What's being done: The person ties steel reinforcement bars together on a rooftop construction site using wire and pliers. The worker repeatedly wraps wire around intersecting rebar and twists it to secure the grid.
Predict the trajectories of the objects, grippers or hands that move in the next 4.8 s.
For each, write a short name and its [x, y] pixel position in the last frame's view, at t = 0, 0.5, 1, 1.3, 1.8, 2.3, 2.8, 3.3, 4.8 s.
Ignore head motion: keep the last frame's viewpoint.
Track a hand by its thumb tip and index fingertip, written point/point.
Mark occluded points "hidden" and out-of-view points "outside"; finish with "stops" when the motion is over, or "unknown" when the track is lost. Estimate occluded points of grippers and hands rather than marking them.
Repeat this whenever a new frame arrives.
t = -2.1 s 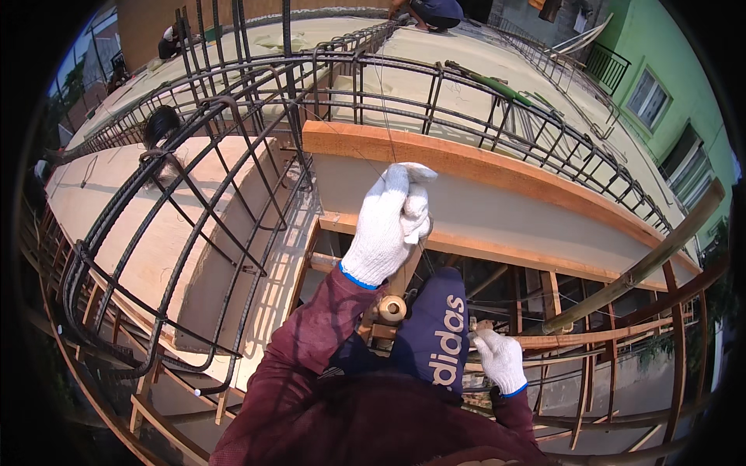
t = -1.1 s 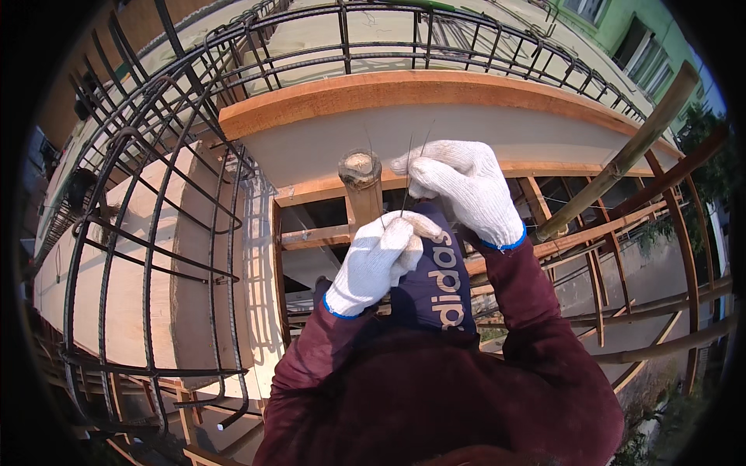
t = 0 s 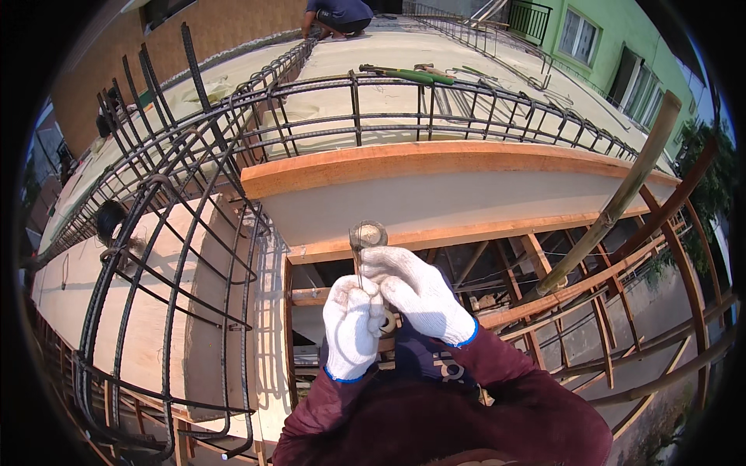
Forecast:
thin steel tie wire: [359, 274] [400, 292] [415, 269] [345, 273] [380, 251] [416, 276] [444, 272] [418, 290] [437, 361]
left hand: [354, 286]/[366, 286] [269, 250]/[282, 248] [244, 220]/[257, 215] [215, 182]/[226, 176] [211, 214]/[219, 199] [214, 253]/[223, 242] [226, 239]/[230, 225] [262, 221]/[268, 219] [428, 365]/[426, 361]
right hand: [380, 286]/[367, 264] [488, 299]/[486, 294] [527, 282]/[527, 274] [503, 357]/[499, 359] [551, 277]/[548, 268] [569, 269]/[572, 261] [610, 263]/[608, 265] [610, 303]/[609, 305] [447, 370]/[446, 373]

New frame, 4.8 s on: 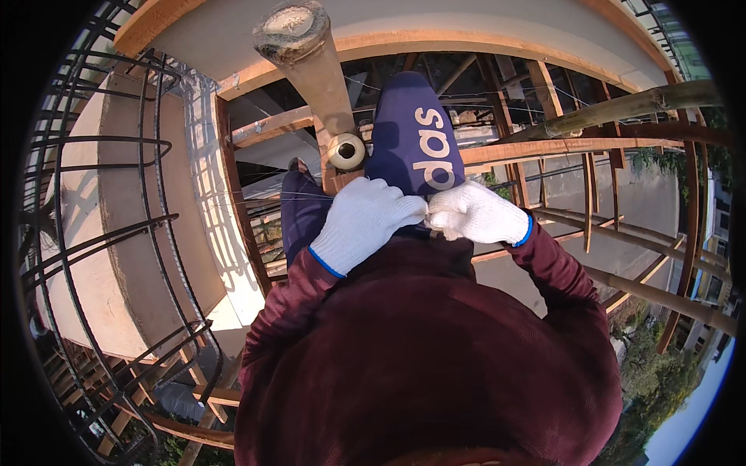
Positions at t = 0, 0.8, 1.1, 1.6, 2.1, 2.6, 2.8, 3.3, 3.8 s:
thin steel tie wire: [422, 207] [374, 191] [364, 196] [378, 169] [381, 7] outside hidden hidden hidden
left hand: [411, 214]/[408, 208] [342, 245]/[370, 238] [272, 190]/[294, 154] [250, 189]/[282, 149] unknown
right hand: [435, 221]/[434, 224] [474, 195]/[464, 191] [512, 201]/[504, 192] [573, 203]/[565, 192] [586, 171]/[581, 163] [492, 219]/[486, 208] [598, 142]/[586, 144] [534, 138]/[521, 136] [578, 198]/[556, 204]

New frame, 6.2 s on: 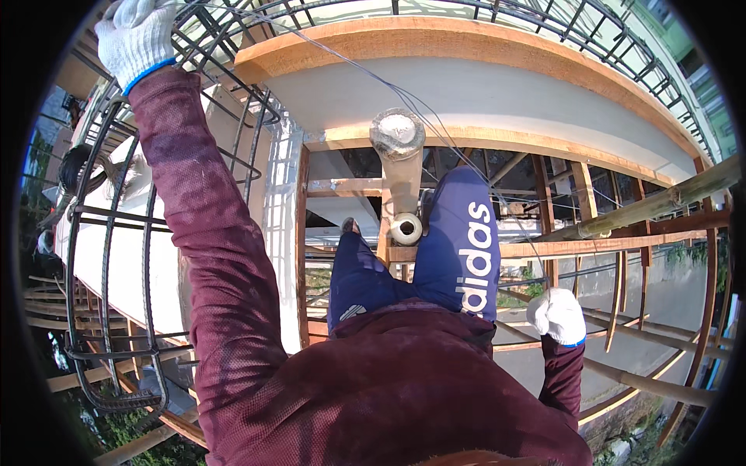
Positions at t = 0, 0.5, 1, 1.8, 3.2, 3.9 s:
thin steel tie wire: [420, 111] [381, 114] [433, 117] [442, 143] [494, 248] [377, 197]
right hand: [552, 310]/[540, 317] [543, 257]/[541, 254] [611, 254]/[605, 253] [667, 270]/[672, 265] unknown

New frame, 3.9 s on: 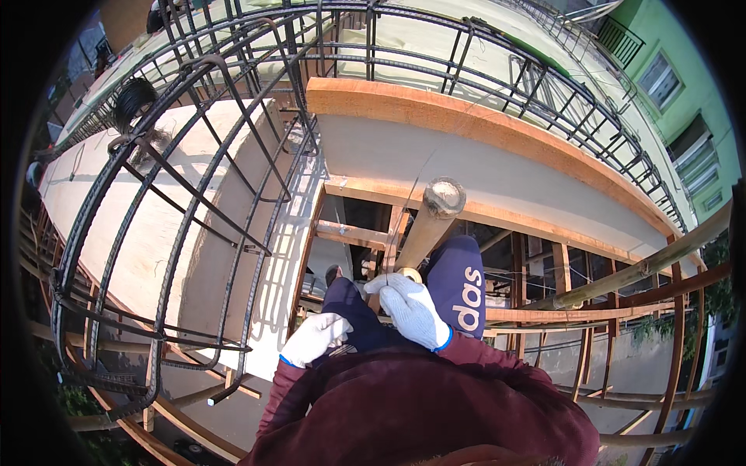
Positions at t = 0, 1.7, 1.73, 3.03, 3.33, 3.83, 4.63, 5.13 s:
thin steel tie wire: [390, 250] [405, 197] [405, 193] [463, 186] [501, 163] [530, 168] [512, 177] [501, 178]
left hand: [344, 323]/[352, 323] [339, 67]/[342, 62] [340, 66]/[342, 60] [280, 32]/[289, 27] [319, 28]/[335, 24] [464, 82]/[460, 70] [456, 56]/[452, 43] [418, 56]/[417, 36]
right hand: [384, 289]/[371, 286] [481, 354]/[479, 345] [481, 354]/[479, 346] [558, 345]/[558, 339] [561, 339]/[562, 335] [546, 340]/[548, 334] [524, 332]/[527, 326] [536, 315]/[540, 309]

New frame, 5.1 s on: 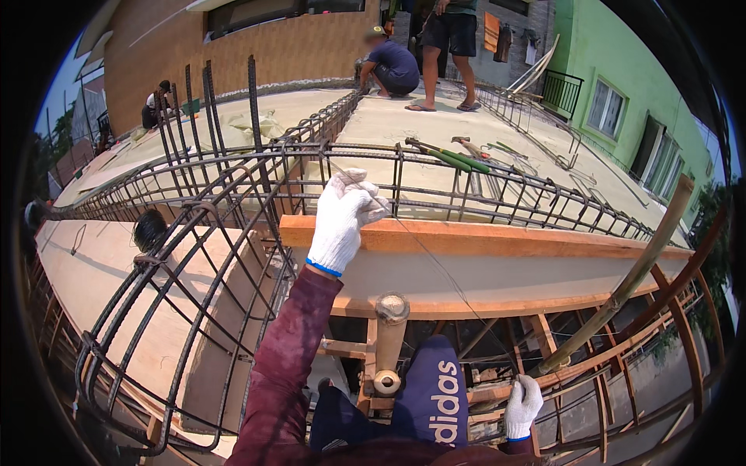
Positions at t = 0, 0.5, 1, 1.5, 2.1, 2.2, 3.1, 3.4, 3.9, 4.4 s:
thin steel tie wire: [449, 277] [421, 271] [414, 280] [461, 243] [463, 246] [477, 241] [486, 275] [515, 295] [521, 191] [459, 238]
left hand: [362, 190]/[360, 171] [309, 166]/[319, 157] [327, 176]/[333, 172] [320, 144]/[326, 141] [294, 160]/[305, 146] [306, 162]/[320, 151] [331, 220]/[337, 201] [455, 288]/[462, 249] [404, 192]/[403, 176] [337, 265]/[333, 262]
right hand: [518, 385]/[521, 378] [482, 393]/[484, 386] [497, 379]/[495, 372] [568, 329]/[566, 325] [586, 319]/[580, 316] [588, 307]/[586, 304] [598, 351]/[594, 349] [605, 337]/[604, 322] [637, 247]/[635, 237] [630, 209]/[624, 201]

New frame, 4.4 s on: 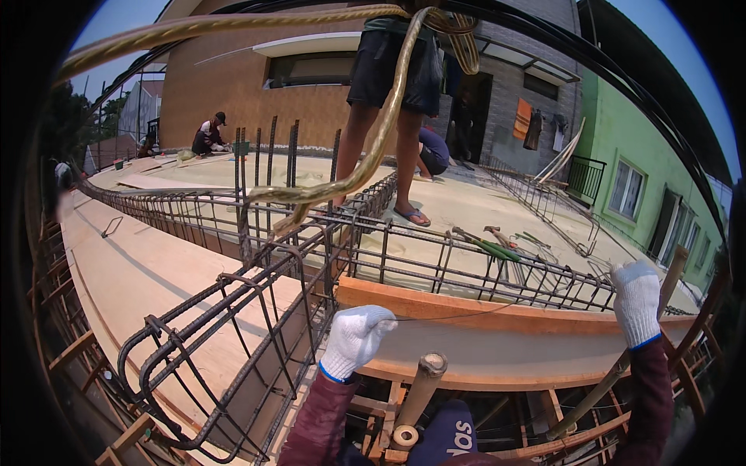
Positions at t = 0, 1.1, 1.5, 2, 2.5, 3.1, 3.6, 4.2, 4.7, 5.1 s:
thin steel tie wire: [495, 310] [494, 362] [455, 375] [435, 402] [414, 448] [421, 446] [396, 432] [352, 444] [345, 419] [304, 389]
metal pliers: hidden hidden hidden hidden hidden hidden outside [383, 461] [390, 450] [348, 422]
left hand: [397, 323]/[393, 320] [378, 420]/[378, 420] [362, 423]/[363, 424] [359, 416]/[361, 415] [376, 436]/[375, 430] [401, 453]/[396, 451] [367, 426]/[360, 404] outside [295, 404]/[289, 392] [269, 377]/[251, 359]
right hand: [631, 283]/[626, 278] [611, 267]/[606, 260] [497, 305]/[494, 300] [530, 383]/[524, 396] outside/[444, 449] [443, 424]/[442, 420] [421, 461]/outside [376, 465]/outside [376, 450]/[370, 460] [331, 413]/[326, 424]

